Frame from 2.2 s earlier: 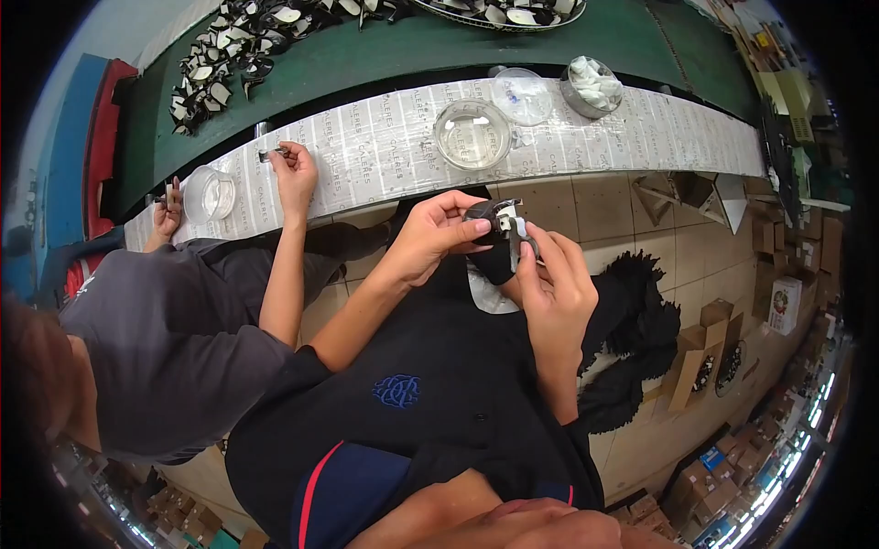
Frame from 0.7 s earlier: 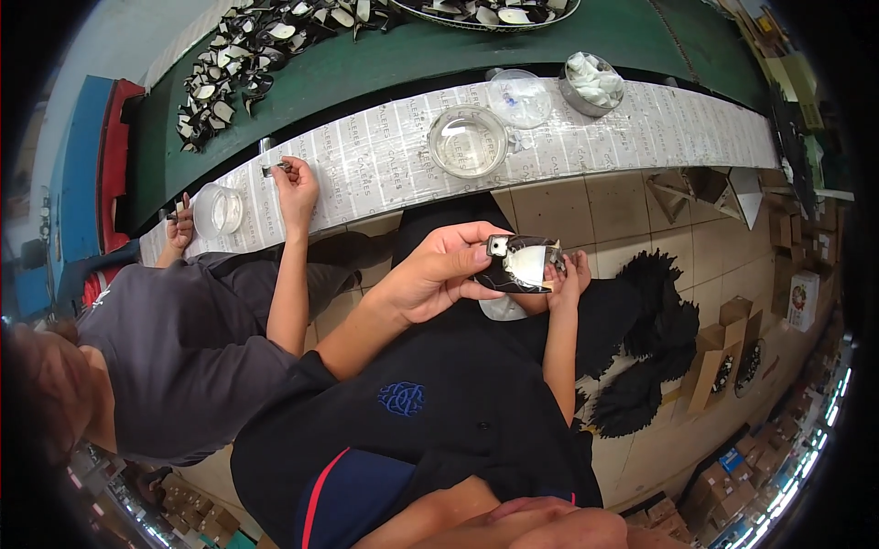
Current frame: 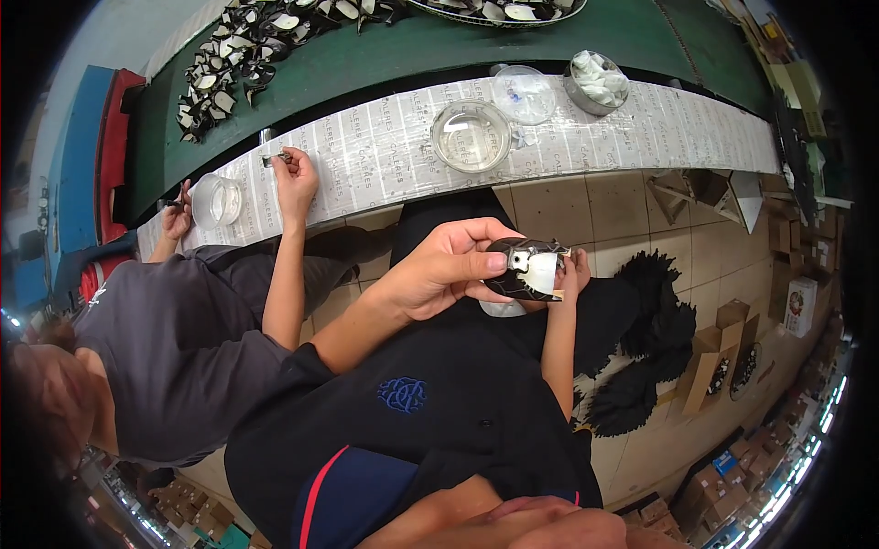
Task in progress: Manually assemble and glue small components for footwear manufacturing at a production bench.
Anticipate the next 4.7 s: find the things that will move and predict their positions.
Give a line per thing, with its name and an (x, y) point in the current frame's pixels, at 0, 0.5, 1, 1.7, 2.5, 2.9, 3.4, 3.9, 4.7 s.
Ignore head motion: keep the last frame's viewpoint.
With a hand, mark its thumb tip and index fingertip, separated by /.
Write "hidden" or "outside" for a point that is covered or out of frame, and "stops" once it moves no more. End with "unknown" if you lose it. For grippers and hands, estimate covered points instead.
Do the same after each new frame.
black and white shoe heel piece: (526, 269) (532, 285) (527, 282) outside hidden hidden hidden hidden hidden
black and white shoe heel piece: hidden hidden hidden hidden hidden hidden outside (338, 35) (500, 212)
metal clip with white pad: (563, 258) (556, 252) (560, 256) (616, 285) (612, 279) (610, 272) (612, 277) (612, 277) (544, 230)
left hand: (501, 257)/(521, 244) (505, 295)/(529, 256) (499, 282)/(523, 255) outside (376, 7)/(369, 8) (382, 5)/(371, 3) outside (315, 37)/(331, 33) (478, 214)/(497, 205)
right hand: (568, 253)/(578, 248) (570, 252)/(577, 249) (572, 258)/(577, 251) (628, 297)/(625, 284) (628, 295)/(627, 284) (622, 283)/(621, 272) (622, 288)/(620, 277) (621, 287)/(620, 277) (556, 252)/(566, 229)

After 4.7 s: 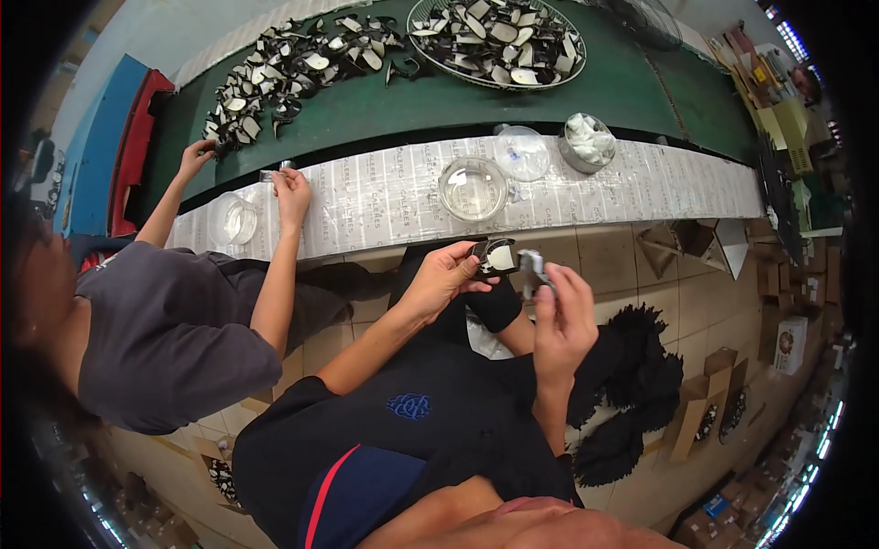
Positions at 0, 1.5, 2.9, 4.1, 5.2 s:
black and white shoe heel piece: (496, 257) (496, 276) (500, 275) (503, 287) (455, 298)
metal clip with white pad: (533, 270) (521, 289) (511, 292) (573, 297) (543, 312)
left hand: (477, 256)/(494, 251) (485, 278)/(496, 268) (491, 273)/(501, 270) (484, 273)/(503, 278) (448, 299)/(487, 302)
right hand: (543, 290)/(552, 270) (533, 306)/(538, 287) (521, 304)/(527, 283) (585, 302)/(589, 292) (555, 309)/(557, 305)

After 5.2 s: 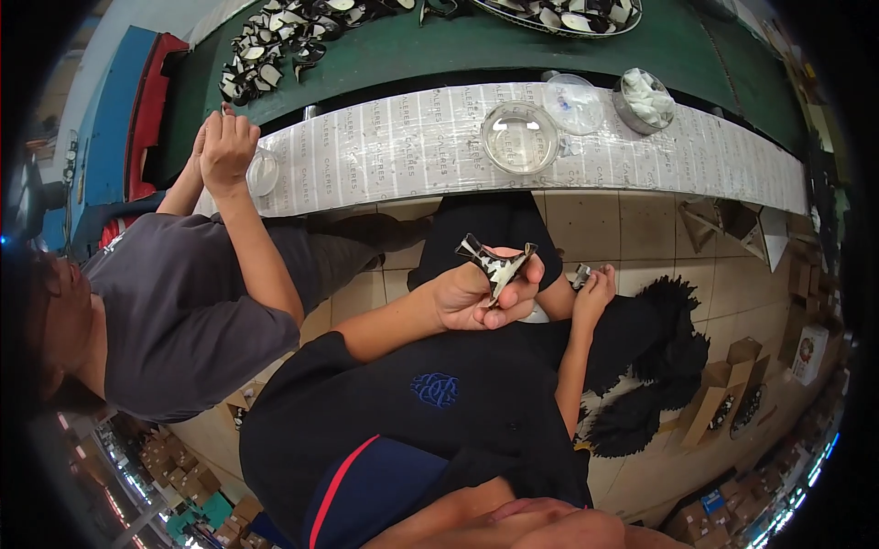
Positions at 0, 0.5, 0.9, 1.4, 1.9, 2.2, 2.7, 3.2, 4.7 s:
black and white shoe heel piece: (497, 268) (508, 254) (535, 248) (535, 234) (506, 227) (488, 216) (493, 204) (485, 195) (410, 131)
metal clip with white pad: (582, 276) (579, 276) (582, 273) (587, 271) (592, 267) (590, 265) (589, 266) (587, 258) (593, 263)
left hand: (489, 269)/(534, 275) (496, 255)/(544, 263) (502, 241)/(555, 242) (502, 231)/(534, 224) (480, 227)/(510, 220) (464, 215)/(491, 218) (462, 203)/(495, 199) (454, 199)/(488, 194) (391, 137)/(413, 127)

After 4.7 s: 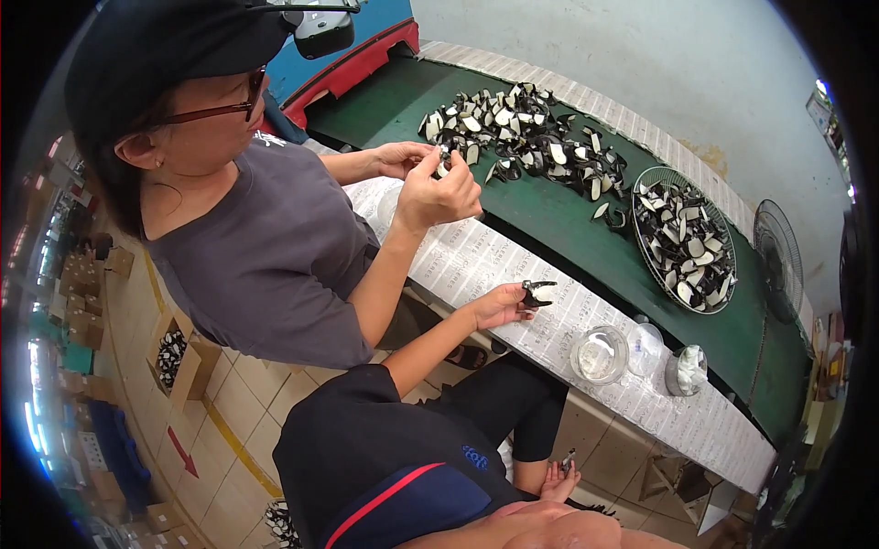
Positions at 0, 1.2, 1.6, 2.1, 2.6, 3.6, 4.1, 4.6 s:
black and white shoe heel piece: (537, 294) (535, 293) (533, 293) (528, 289) (567, 381) (619, 445) (682, 243) hidden
left hand: (524, 288)/(539, 291) (524, 286)/(536, 287) (522, 285)/(536, 286) (518, 285)/(534, 283) (553, 380)/(592, 380) (612, 436)/(619, 438) (676, 224)/(679, 232) (605, 201)/(597, 195)

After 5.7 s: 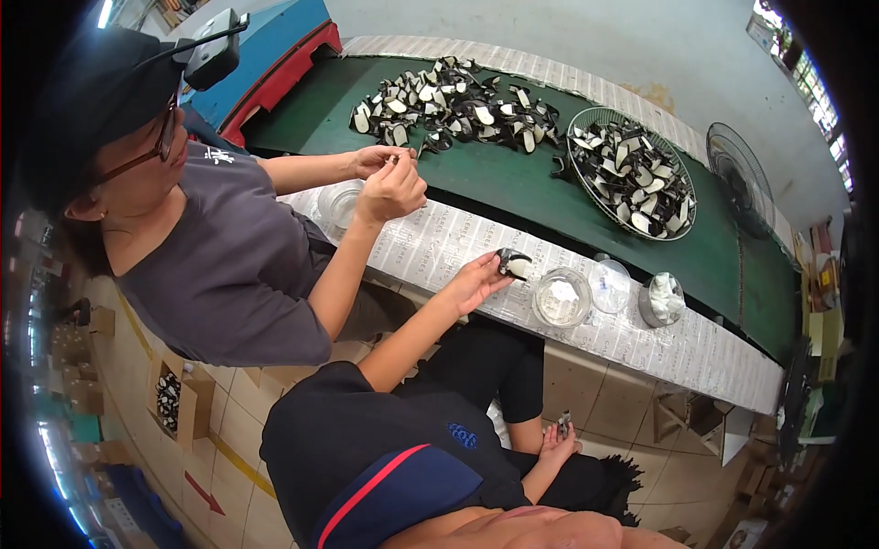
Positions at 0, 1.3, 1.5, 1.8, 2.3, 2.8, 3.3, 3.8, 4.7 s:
black and white shoe heel piece: (514, 264) (531, 329) (532, 330) (533, 333) (541, 344) stops
metal clip with white pad: (564, 424) (539, 339) (538, 335) (534, 340) (575, 369) (556, 359) (568, 358) (556, 364) (589, 384)
left hand: (496, 256)/(507, 255) (522, 331)/(539, 322) (523, 335)/(537, 325) (526, 338)/(541, 328) (527, 337)/(539, 333) (536, 350)/(550, 341) (535, 349)/(549, 338) (536, 340)/(549, 337) (532, 336)/(547, 335)
right hand: (576, 426)/(571, 421) (523, 360)/(536, 342) (519, 358)/(534, 338) (516, 359)/(532, 341) (574, 385)/(588, 371) (553, 380)/(564, 365) (564, 373)/(575, 361) (560, 377)/(573, 364) (594, 394)/(603, 384)

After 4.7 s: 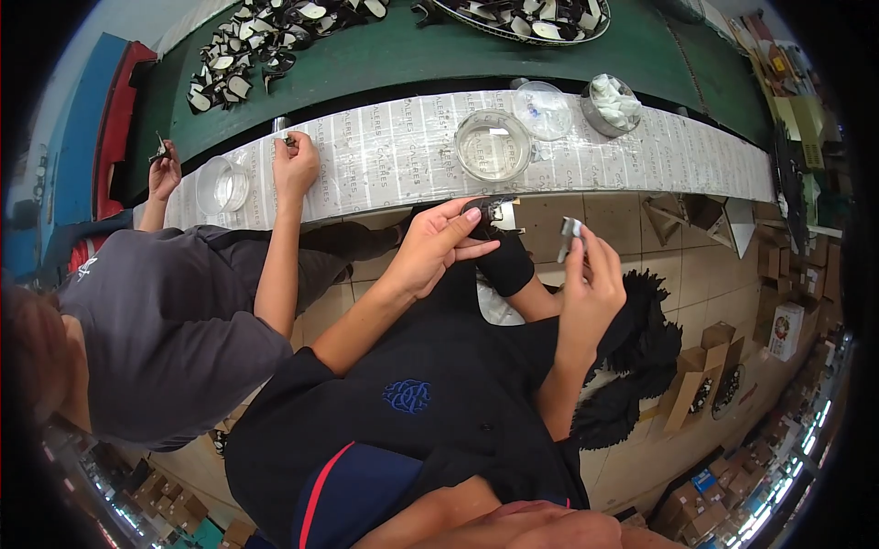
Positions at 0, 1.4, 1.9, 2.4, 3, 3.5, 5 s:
black and white shoe heel piece: (492, 218) (543, 281) (468, 175) (418, 162) stops
metal clip with white pad: (569, 236) (570, 276) (570, 271) stops
left hand: (471, 212)/(491, 201) (513, 261)/(543, 252) (458, 183)/(470, 161) (414, 165)/(420, 147) (412, 161)/(421, 146) stops
right hand: (579, 245)/(585, 230) (581, 275)/(575, 269) (581, 269)/(576, 265) stops

